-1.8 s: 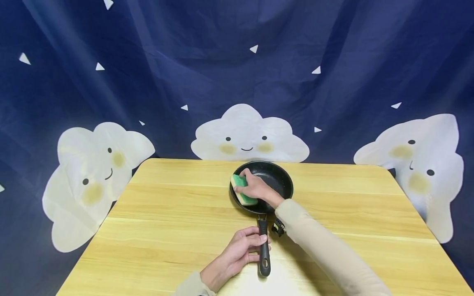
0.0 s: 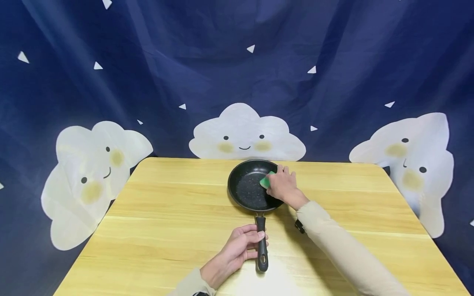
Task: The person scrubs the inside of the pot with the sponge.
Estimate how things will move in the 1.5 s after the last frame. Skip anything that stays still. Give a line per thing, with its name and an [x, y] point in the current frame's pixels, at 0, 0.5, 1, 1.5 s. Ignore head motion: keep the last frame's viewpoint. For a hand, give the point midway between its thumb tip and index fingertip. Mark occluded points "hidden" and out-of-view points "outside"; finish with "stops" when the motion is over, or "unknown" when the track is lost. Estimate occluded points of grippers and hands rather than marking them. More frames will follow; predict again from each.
green and yellow sponge: [269, 182] [273, 190] [275, 197] [303, 188]
right hand: [266, 186] [271, 195] [273, 200] [301, 188]

